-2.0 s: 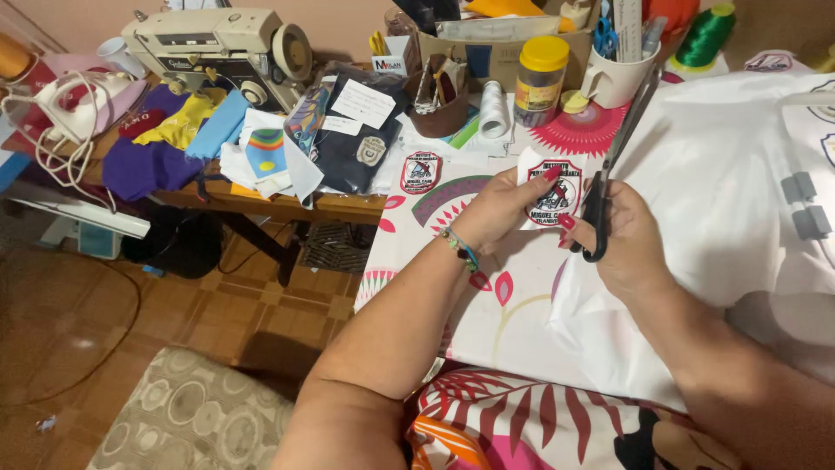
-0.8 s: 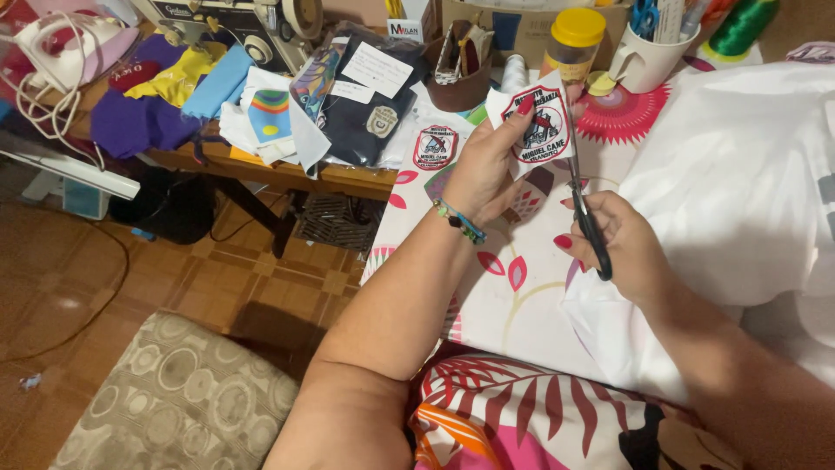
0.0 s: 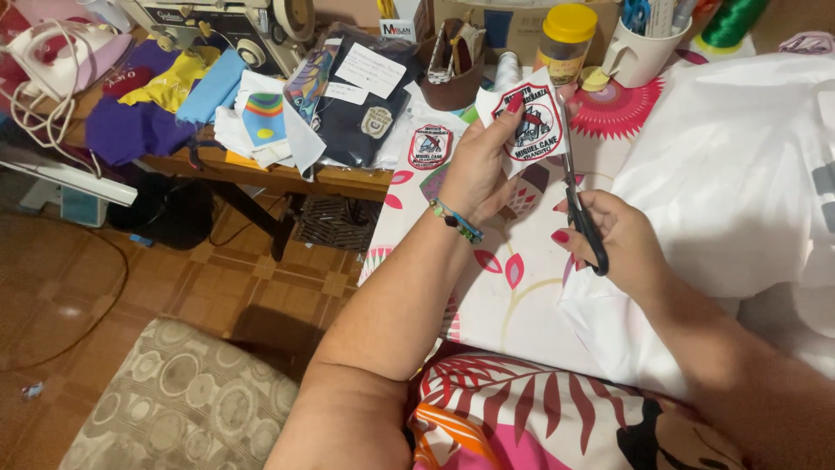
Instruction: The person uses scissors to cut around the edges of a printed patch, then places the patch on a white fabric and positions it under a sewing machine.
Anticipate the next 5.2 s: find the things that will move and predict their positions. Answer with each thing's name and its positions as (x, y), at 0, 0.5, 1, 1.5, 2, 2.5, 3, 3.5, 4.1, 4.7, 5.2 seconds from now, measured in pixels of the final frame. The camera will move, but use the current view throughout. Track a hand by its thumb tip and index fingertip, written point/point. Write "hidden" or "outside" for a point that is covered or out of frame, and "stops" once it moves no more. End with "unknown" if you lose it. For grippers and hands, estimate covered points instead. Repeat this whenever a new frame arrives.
black-handled scissors: (571, 183) (577, 181) (577, 182) (579, 183) (580, 183) (578, 182) (583, 182) (586, 183) (587, 183) (592, 181) (594, 180)
red-bordered emblem patch on white backing: (528, 123) (540, 131) (539, 130) (546, 135) (547, 134) (544, 133) (552, 138) (557, 142) (559, 147) stops
left hand: (524, 108)/(547, 88) (529, 110)/(543, 111) (528, 106)/(542, 107) (539, 113)/(552, 115) (538, 114)/(551, 115) (541, 111)/(553, 111) (545, 121)/(559, 121) (551, 127)/(563, 126) (554, 132)/(567, 130) (558, 134)/(571, 135) (559, 135)/(572, 135)
right hand: (557, 236)/(561, 212) (559, 232)/(564, 205) (557, 234)/(563, 211) (560, 232)/(566, 203) (560, 229)/(566, 204) (558, 231)/(567, 208) (562, 230)/(571, 201) (563, 227)/(571, 197) (565, 223)/(572, 198) stops

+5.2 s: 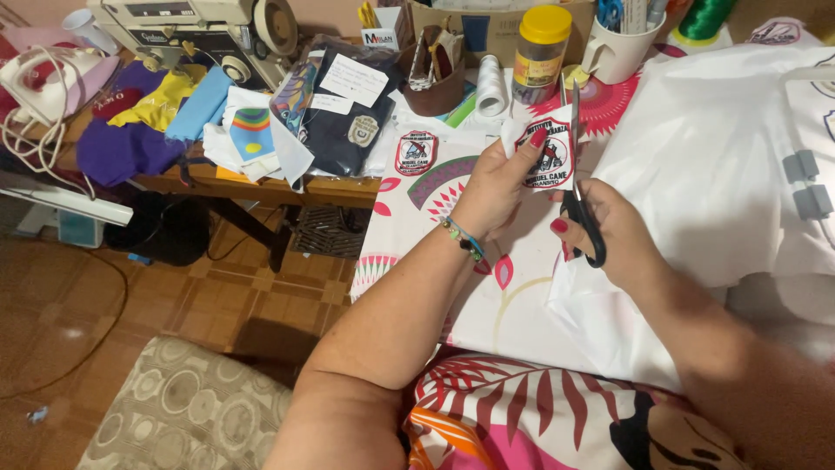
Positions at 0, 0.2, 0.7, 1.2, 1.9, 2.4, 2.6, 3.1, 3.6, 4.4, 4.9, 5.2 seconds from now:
black-handled scissors: (575, 179) (576, 179) (576, 177) (576, 176) (575, 176) (574, 175) (572, 175) (571, 177) (553, 191) stops
red-bordered emblem patch on white backing: (544, 151) (545, 154) (545, 155) (545, 156) (544, 159) (543, 158) (541, 157) (533, 154) (505, 145) (512, 153) stops
left hand: (538, 137)/(551, 136) (542, 139)/(555, 138) (545, 140)/(557, 139) (545, 144)/(556, 144) (547, 141)/(557, 141) (543, 140)/(553, 141) (542, 138)/(550, 139) (547, 160)/(541, 147) (525, 152)/(517, 130) (535, 161)/(526, 138) stops
right hand: (550, 218)/(558, 199) (550, 218)/(558, 199) (552, 216)/(563, 196) (552, 213)/(562, 194) (554, 214)/(564, 204) (553, 212)/(559, 200) (553, 212)/(558, 201) (553, 217)/(559, 207) (551, 229)/(546, 220) stops

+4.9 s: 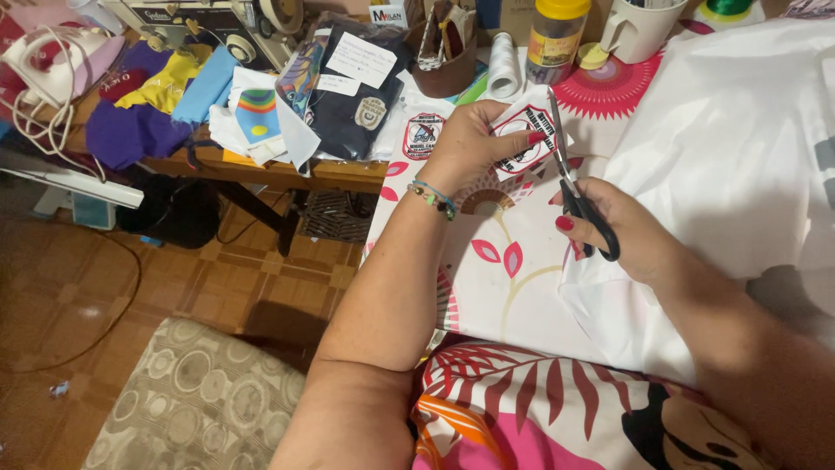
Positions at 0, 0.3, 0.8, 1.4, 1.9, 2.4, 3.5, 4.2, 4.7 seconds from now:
red-bordered emblem patch on white backing: (522, 137) (523, 138) (525, 140) (526, 143) (531, 145) (527, 156) (542, 163) (541, 163) (530, 128)
left hand: (548, 145)/(540, 121) (545, 145)/(537, 122) (547, 146)/(539, 124) (550, 143)/(541, 130) (558, 145)/(547, 137) (547, 149)/(537, 143) (567, 154)/(557, 150) (565, 155)/(556, 152) (535, 138)/(526, 115)

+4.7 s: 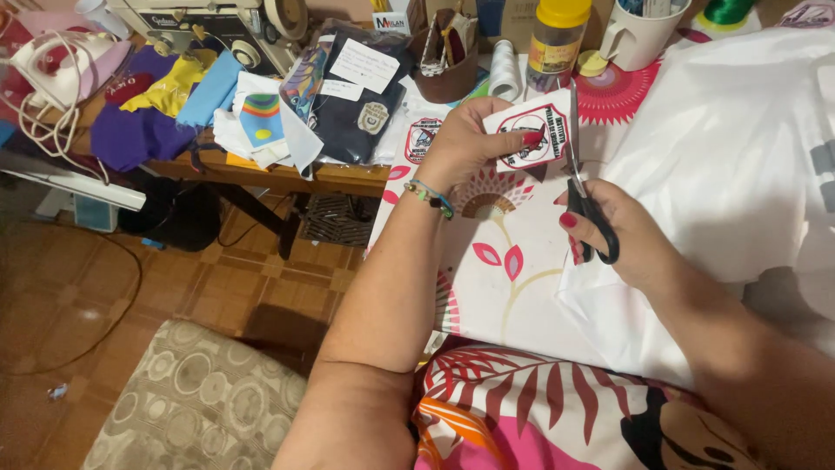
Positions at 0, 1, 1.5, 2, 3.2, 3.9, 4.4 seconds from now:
red-bordered emblem patch on white backing: (531, 133) (535, 137) (533, 138) (531, 135) (538, 140) (541, 142) (543, 146)
left hand: (536, 142)/(527, 120) (551, 131)/(541, 118) (547, 132)/(536, 121) (545, 129)/(534, 119) (546, 135)/(536, 124) (549, 138)/(539, 127) (552, 142)/(541, 132)

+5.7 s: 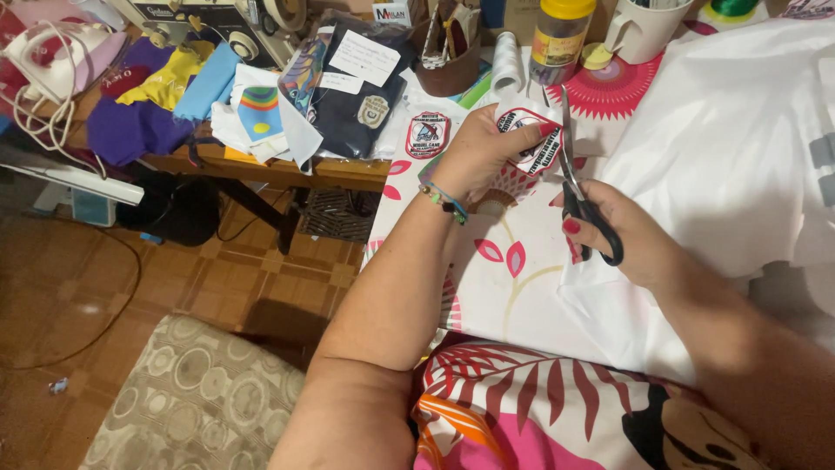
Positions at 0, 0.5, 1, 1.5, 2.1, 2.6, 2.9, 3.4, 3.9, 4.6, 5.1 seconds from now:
black-handled scissors: (570, 179) (569, 180) (571, 179) (574, 175) (579, 170) (584, 169) (584, 168) (588, 169) (588, 167) (590, 166) (578, 171)
red-bordered emblem patch on white backing: (530, 138) (530, 140) (533, 140) (536, 142) (544, 143) (551, 147) (553, 148) (554, 149) (554, 148) (554, 149) (538, 120)
left hand: (557, 131)/(545, 125) (554, 137)/(546, 129) (556, 139)/(550, 130) (559, 134)/(551, 126) (565, 131)/(558, 124) (569, 137)/(561, 129) (572, 137)/(562, 130) (572, 143)/(562, 139) (572, 141)/(561, 139) (570, 137)/(563, 140) (554, 111)/(541, 106)
right hand: (563, 222)/(560, 206) (564, 223)/(560, 207) (564, 221)/(561, 202) (567, 217)/(562, 202) (572, 209)/(563, 201) (579, 202)/(568, 202) (578, 201)/(566, 197) (578, 200)/(568, 199) (575, 198)/(570, 200) (581, 202)/(568, 191) (571, 209)/(565, 199)

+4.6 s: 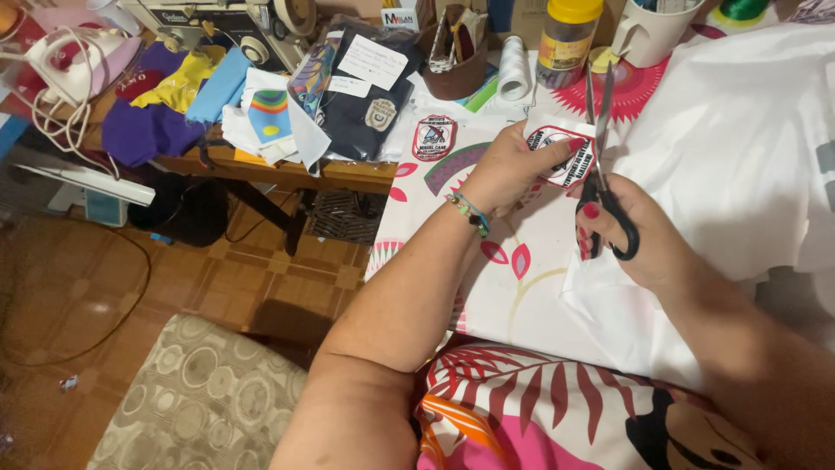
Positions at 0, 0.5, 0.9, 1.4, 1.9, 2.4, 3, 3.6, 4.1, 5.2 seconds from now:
black-handled scissors: (595, 170) (584, 175) (587, 174) (582, 179) (581, 179) (581, 178) (583, 177) stops
red-bordered emblem patch on white backing: (560, 153) (543, 124) (545, 129) (541, 128) (542, 130) (542, 129) (543, 130) (546, 133) (549, 138) (556, 151)
left hand: (576, 141)/(569, 144) (559, 115)/(546, 110) (573, 136)/(561, 126) (571, 132)/(562, 118) (570, 136)/(561, 122) (572, 132)/(561, 120) (565, 132)/(560, 119) (571, 138)/(564, 125) (575, 141)/(569, 126) (579, 158)/(576, 139)
right hand: (586, 206)/(573, 195) (576, 212)/(571, 202) (576, 210)/(571, 199) (566, 223)/(569, 201) (566, 223)/(571, 200) (565, 221)/(570, 201) (568, 220)/(572, 198) (569, 219)/(572, 198) stops

